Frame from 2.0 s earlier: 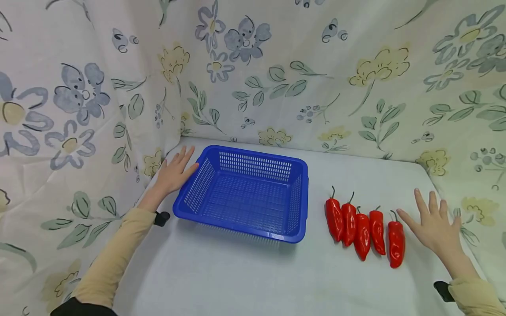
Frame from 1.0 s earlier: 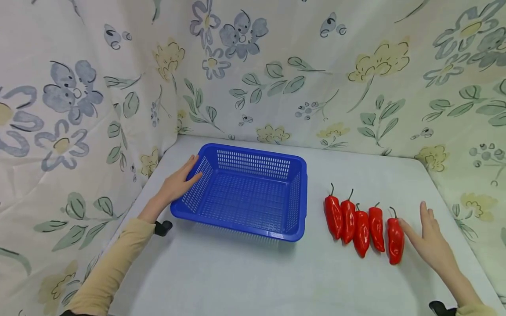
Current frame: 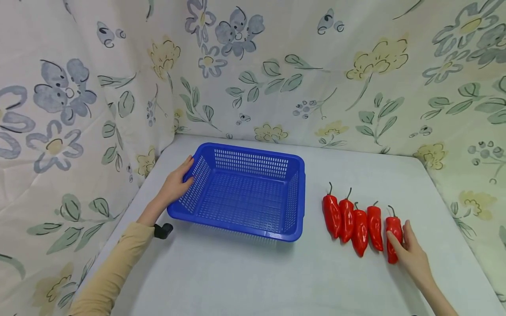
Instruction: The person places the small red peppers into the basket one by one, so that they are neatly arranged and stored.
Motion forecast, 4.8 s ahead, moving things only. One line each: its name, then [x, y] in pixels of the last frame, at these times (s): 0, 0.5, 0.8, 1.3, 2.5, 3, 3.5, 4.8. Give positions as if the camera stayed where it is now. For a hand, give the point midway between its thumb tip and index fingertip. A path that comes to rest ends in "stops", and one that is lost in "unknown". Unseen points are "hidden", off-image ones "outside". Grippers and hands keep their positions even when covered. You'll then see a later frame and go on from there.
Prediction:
small red pepper: [393, 238] [393, 238] [393, 238] [397, 238] [364, 200] [327, 187] [294, 182] [222, 181]
right hand: [402, 227] [399, 230] [399, 231] [404, 231] [371, 194] [333, 181] [298, 175] [224, 173]

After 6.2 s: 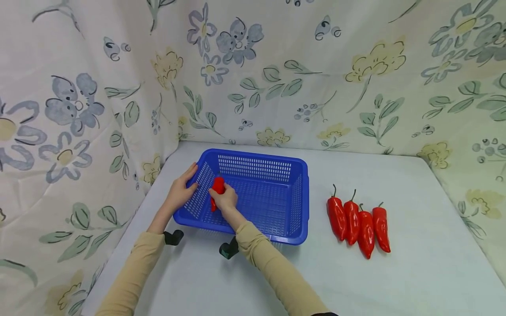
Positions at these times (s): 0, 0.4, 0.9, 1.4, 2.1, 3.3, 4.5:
small red pepper: [217, 192] [212, 200] stops
right hand: [215, 187] [215, 187] [216, 183] [219, 184] [236, 185] [290, 184] [358, 194]

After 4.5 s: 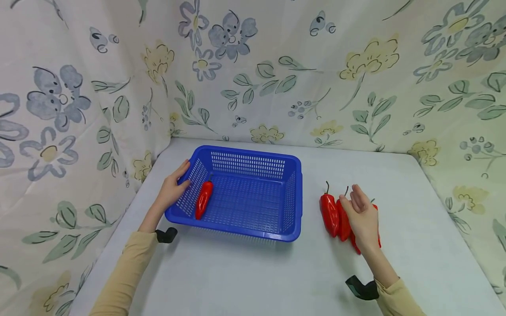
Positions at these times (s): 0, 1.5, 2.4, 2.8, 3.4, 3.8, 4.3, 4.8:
small red pepper: [376, 225] [376, 225] [371, 224] [371, 224] [373, 224] [375, 219] [367, 210] [365, 205]
right hand: [350, 191] [380, 216] [376, 219] [377, 219] [380, 219] [383, 214] [374, 205] [372, 197]

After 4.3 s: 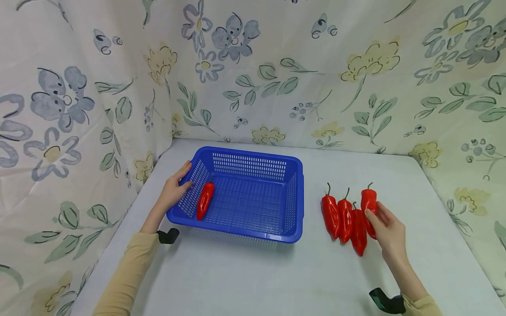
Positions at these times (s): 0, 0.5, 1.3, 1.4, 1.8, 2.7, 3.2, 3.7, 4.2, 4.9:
small red pepper: [369, 212] [367, 206] [341, 191] [334, 189] [310, 185] [261, 184] [239, 188] [231, 189] [221, 190] [219, 192]
right hand: [376, 206] [374, 199] [348, 185] [341, 183] [314, 179] [264, 179] [241, 183] [232, 184] [222, 184] [219, 187]

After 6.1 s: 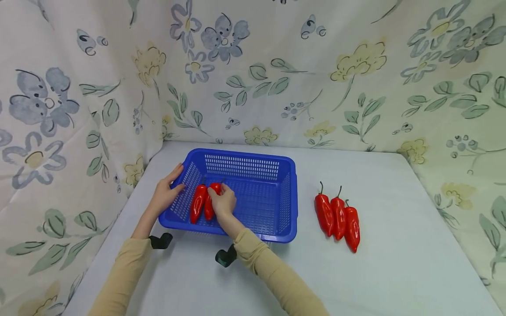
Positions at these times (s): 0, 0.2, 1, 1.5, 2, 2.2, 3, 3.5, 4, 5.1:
right hand: [215, 186] [215, 185] [231, 184] [250, 183] [275, 183] [284, 183] [321, 189] [345, 196] [359, 202] [357, 220]

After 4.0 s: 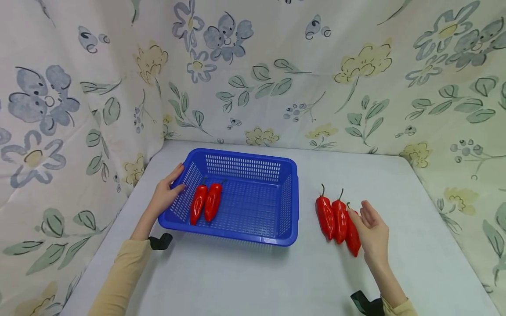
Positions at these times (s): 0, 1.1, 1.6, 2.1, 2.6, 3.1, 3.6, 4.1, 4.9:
small red pepper: [353, 234] [354, 232] [353, 232] [355, 231] [358, 226] [361, 220] [362, 214] [343, 203] [308, 192]
right hand: [361, 206] [359, 223] [359, 224] [364, 223] [368, 218] [372, 212] [372, 204] [352, 194] [314, 183]

